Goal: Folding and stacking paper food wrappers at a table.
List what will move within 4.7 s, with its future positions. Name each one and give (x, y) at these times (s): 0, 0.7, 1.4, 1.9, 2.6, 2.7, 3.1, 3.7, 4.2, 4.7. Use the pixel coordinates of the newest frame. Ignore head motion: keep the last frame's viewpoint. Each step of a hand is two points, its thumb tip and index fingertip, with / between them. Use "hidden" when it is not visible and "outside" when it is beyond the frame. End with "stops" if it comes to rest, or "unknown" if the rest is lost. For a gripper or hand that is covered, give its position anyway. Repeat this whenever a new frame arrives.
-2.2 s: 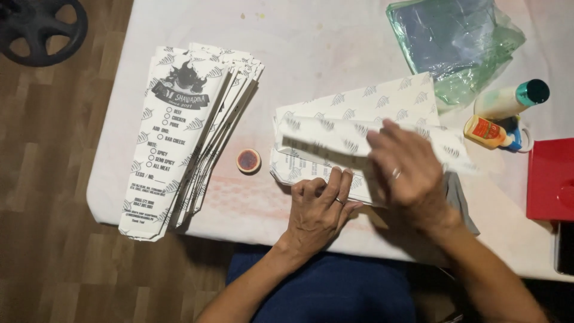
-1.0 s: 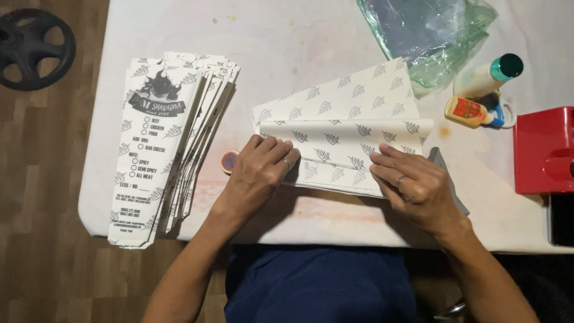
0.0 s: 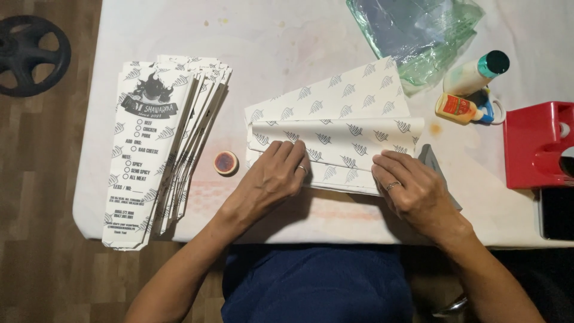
small round cap with red inside: (226, 163) (226, 163) (226, 163) (226, 163) (292, 130) (304, 131) (235, 124) (323, 121) (386, 119) (240, 132)
printed paper shawarma wrapper: (334, 146) (335, 147) (332, 151) (325, 150) (310, 148) (309, 145) (324, 137) (319, 145) (332, 149) (328, 147)
left hand: (299, 162)/(301, 160) (309, 161)/(311, 162) (306, 159)/(314, 166) (348, 209)/(342, 159) (318, 183)/(326, 187) (320, 190)/(338, 174) (321, 187)/(341, 176) (314, 187)/(342, 161) (333, 198)/(345, 166) (330, 188)/(340, 177)
right hand: (374, 172)/(374, 170) (377, 170)/(381, 170) (390, 180)/(384, 176) (374, 170)/(372, 156) (313, 156)/(283, 130) (340, 150)/(296, 134) (238, 138)/(225, 127) (327, 138)/(315, 121) (383, 131)/(380, 121) (240, 141)/(238, 138)

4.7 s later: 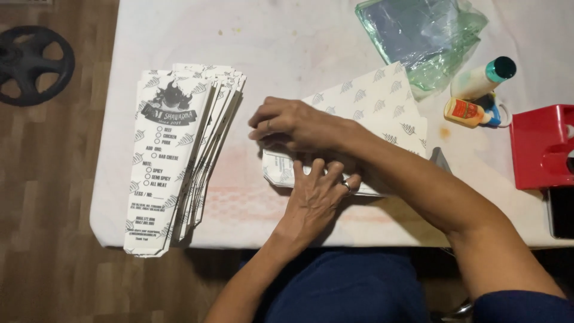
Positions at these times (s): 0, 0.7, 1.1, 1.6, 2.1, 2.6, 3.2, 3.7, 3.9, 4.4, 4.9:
small round cap with red inside: (258, 135) (446, 142) (445, 143) (446, 142) (451, 142) stops
printed paper shawarma wrapper: (345, 148) (351, 148) (347, 135) (159, 152) (166, 149) (159, 159) stops
printed paper shawarma wrapper: hidden hidden (354, 147) (354, 147) (353, 135) (350, 133) stops
left hand: (345, 189)/(354, 178) (334, 164)/(349, 158) (327, 149)/(350, 131) (170, 167)/(151, 167) (201, 182)/(146, 156) (327, 179)/(326, 175) (328, 172)/(326, 174) (307, 179)/(303, 177) (286, 173)/(285, 174) (282, 169)/(276, 172) (283, 164)/(273, 172)
right hand: (259, 143)/(258, 141) (444, 144)/(446, 133) (443, 145)/(446, 134) (443, 145)/(445, 134) (382, 185)/(383, 172) (367, 183)/(369, 179) (369, 180)/(371, 180) (340, 181)/(341, 181) (341, 181)/(340, 181) (341, 178)/(342, 180) (342, 171)/(342, 167)

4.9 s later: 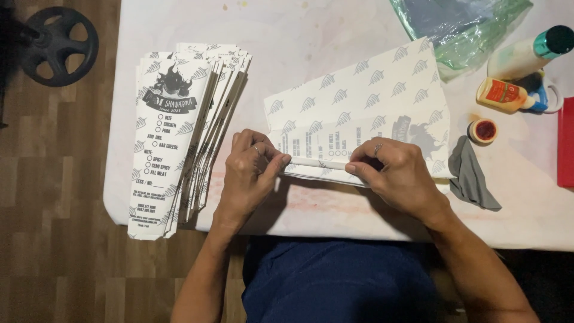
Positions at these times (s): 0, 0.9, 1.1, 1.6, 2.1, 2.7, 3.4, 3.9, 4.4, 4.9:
small round cap with red inside: (483, 131) (483, 131) (483, 131) (483, 131) (483, 131) (483, 131) (445, 153) (444, 178) (446, 180) (337, 168)
left hand: (288, 153)/(277, 161) (311, 170)/(311, 166) (301, 176)/(311, 160) (324, 195)/(334, 166) (336, 218)/(356, 168) (332, 215)/(355, 169) (338, 215)/(357, 165) (337, 211)/(354, 165) (338, 211)/(352, 165) (343, 201)/(309, 157)
right hand: (351, 162)/(351, 158) (353, 163)/(356, 160) (362, 165)/(368, 164) (371, 166)/(372, 162) (394, 171)/(403, 171) (412, 168)/(427, 169) (436, 154)/(438, 146) (440, 196)/(443, 174) (442, 195)/(446, 180) (333, 178)/(333, 152)

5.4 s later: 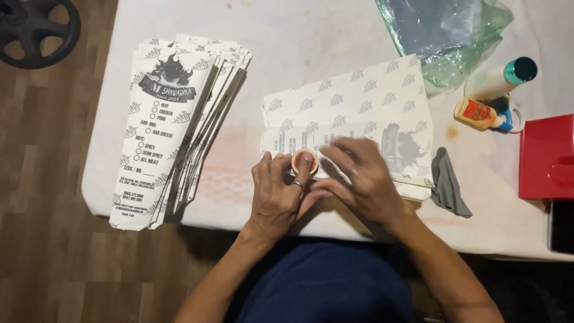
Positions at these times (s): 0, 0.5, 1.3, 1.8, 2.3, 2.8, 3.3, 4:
small round cap with red inside: (304, 163) (305, 159) (238, 154) stops
printed paper shawarma wrapper: (352, 126) (346, 127) (349, 123) (347, 122) (349, 109) (344, 117) (346, 132) (349, 132)
left hand: (325, 191)/(309, 156) (313, 163)/(308, 157) (246, 156)/(232, 143) (333, 190)/(333, 175) (348, 186)/(339, 151) (351, 182)/(337, 154) (346, 179)/(335, 151) (307, 143)/(310, 142)
right hand: (313, 181)/(321, 150) (350, 179)/(351, 174) (350, 174)/(350, 171) (350, 169)/(350, 169) (353, 119)/(358, 123) (354, 67)/(359, 65) (341, 147)/(344, 149) (357, 154)/(355, 156)

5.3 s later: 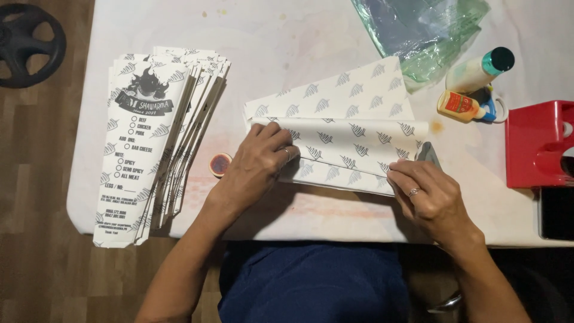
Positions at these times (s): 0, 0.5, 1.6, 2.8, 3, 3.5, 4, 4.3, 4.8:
small round cap with red inside: (221, 164) (221, 164) (215, 156) (349, 116) (395, 122) (264, 124) (323, 120) (263, 125) (440, 137)
printed paper shawarma wrapper: (336, 146) (336, 145) (348, 137) (334, 145) (336, 144) (338, 139) (337, 146) (336, 142) (340, 145)
left hand: (281, 148)/(291, 155) (296, 155)/(303, 161) (314, 199)/(311, 206) (331, 187)/(339, 156) (325, 178)/(342, 157) (331, 191)/(331, 168) (332, 187)/(338, 158) (330, 187)/(333, 165) (310, 167)/(324, 154)
right hand: (391, 178)/(391, 173) (390, 178)/(384, 171) (246, 169)/(211, 153) (348, 129)/(340, 122) (397, 139)/(391, 124) (266, 134)/(262, 130) (326, 134)/(319, 126) (263, 138)/(260, 131) (431, 140)/(439, 126)

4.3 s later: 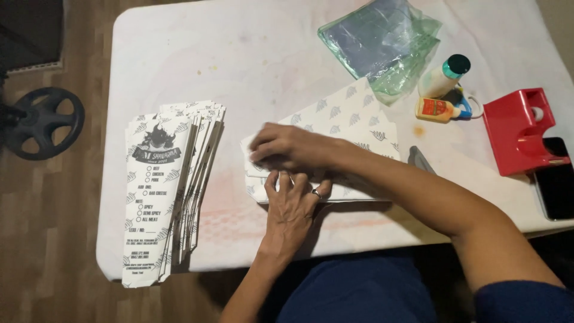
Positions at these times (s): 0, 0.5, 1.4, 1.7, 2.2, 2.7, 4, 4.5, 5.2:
small round cap with red inside: (257, 156) (421, 140) (417, 141) (412, 138) (412, 138) (412, 138) (412, 138) hidden hidden
printed paper shawarma wrapper: (323, 160) (328, 162) (148, 187) (145, 188) (141, 191) stops
left hand: (328, 202)/(327, 181) (306, 187)/(317, 172) (174, 206)/(143, 196) (175, 219)/(140, 191) (205, 200)/(176, 179) (262, 200)/(244, 168) (262, 201)/(238, 162) (263, 199)/(241, 164) (267, 198)/(234, 154)
right hand: (259, 167)/(255, 161) (414, 144)/(418, 131) (412, 139)/(421, 129) (352, 196)/(352, 189) (340, 198)/(344, 191) (345, 200)/(346, 187) (376, 161)/(383, 141) (376, 157)/(384, 135) (380, 137)/(386, 116)

